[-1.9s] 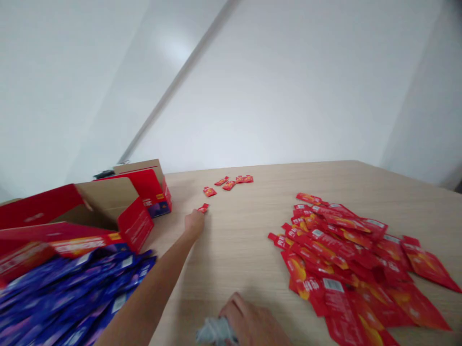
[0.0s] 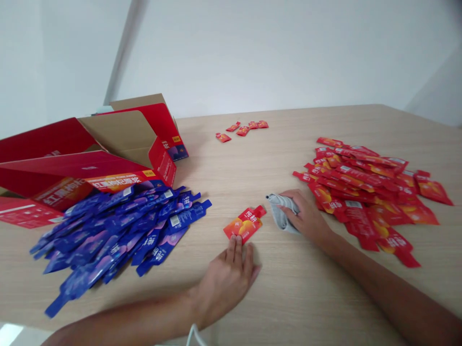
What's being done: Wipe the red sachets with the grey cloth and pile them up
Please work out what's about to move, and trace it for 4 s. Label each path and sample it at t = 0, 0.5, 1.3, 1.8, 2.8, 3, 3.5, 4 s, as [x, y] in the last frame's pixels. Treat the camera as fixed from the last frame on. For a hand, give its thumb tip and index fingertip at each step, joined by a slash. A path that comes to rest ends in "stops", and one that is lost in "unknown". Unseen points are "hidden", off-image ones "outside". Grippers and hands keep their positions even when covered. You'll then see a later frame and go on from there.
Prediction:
grey cloth: [282, 210] [266, 211] [251, 227] [251, 233] [234, 241] [236, 221] stops
red sachet: [244, 225] [242, 225] [237, 243] [238, 255] [240, 262] [241, 254] [241, 251] [241, 250]
left hand: [253, 270]/[250, 247] [258, 276]/[249, 247] [255, 303]/[241, 259] [256, 312]/[241, 278] [254, 307]/[244, 277] [252, 305]/[245, 276] [254, 303]/[246, 275] [256, 304]/[247, 276]
right hand: [283, 206]/[279, 198] [265, 205]/[263, 198] [249, 227]/[242, 217] [250, 227]/[244, 219] [233, 237]/[229, 229] [234, 220]/[231, 210] [235, 218]/[231, 208] [237, 217]/[233, 208]

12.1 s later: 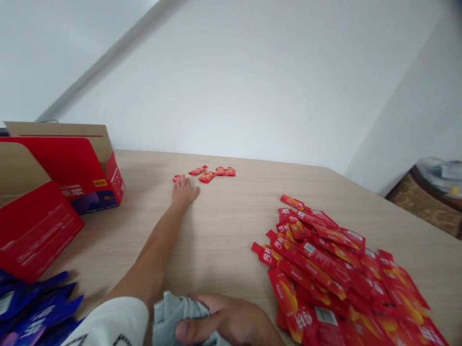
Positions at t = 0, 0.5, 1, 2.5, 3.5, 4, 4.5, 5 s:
grey cloth: [180, 320] [217, 316] [228, 320] outside outside outside outside outside
red sachet: [179, 179] [165, 202] hidden hidden outside outside hidden hidden
left hand: [197, 188]/[192, 181] [192, 207]/[187, 200] outside unknown
right hand: [181, 344]/[163, 338] [208, 294]/[198, 289] [218, 287]/[211, 285] outside outside outside outside outside

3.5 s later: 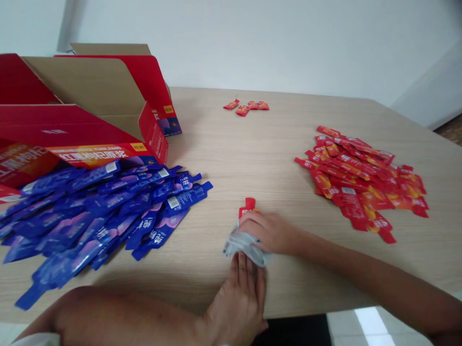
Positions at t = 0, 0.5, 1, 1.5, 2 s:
grey cloth: [245, 246] [243, 238] [242, 235] [242, 232] [243, 242]
right hand: [246, 236]/[239, 226] [245, 227]/[237, 220] [243, 227]/[236, 219] [244, 224]/[236, 216] [245, 232]/[236, 224]

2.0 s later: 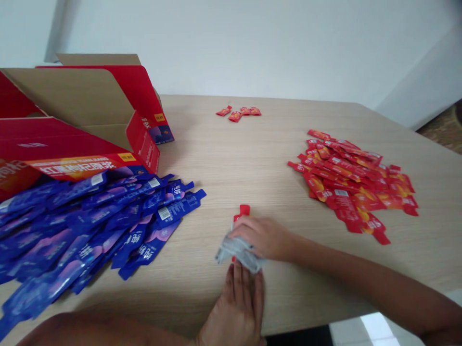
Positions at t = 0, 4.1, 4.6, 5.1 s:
red sachet: [235, 116] [235, 116] [240, 127] [247, 140]
left hand: [271, 337]/[258, 275] [250, 136]/[246, 128] unknown

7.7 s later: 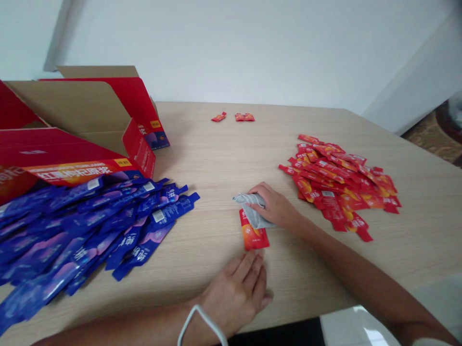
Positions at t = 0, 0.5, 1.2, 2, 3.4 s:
grey cloth: [253, 210] [255, 217] [256, 222] [248, 237] [249, 204]
red sachet: [254, 232] [258, 236] [257, 241] [251, 244] [252, 235]
left hand: [274, 301]/[265, 269] [269, 292]/[269, 257] [269, 297]/[267, 268] stops
right hand: [249, 206]/[249, 197] [250, 213]/[251, 205] [254, 220]/[250, 209] [250, 236]/[242, 228] [250, 202]/[246, 195]

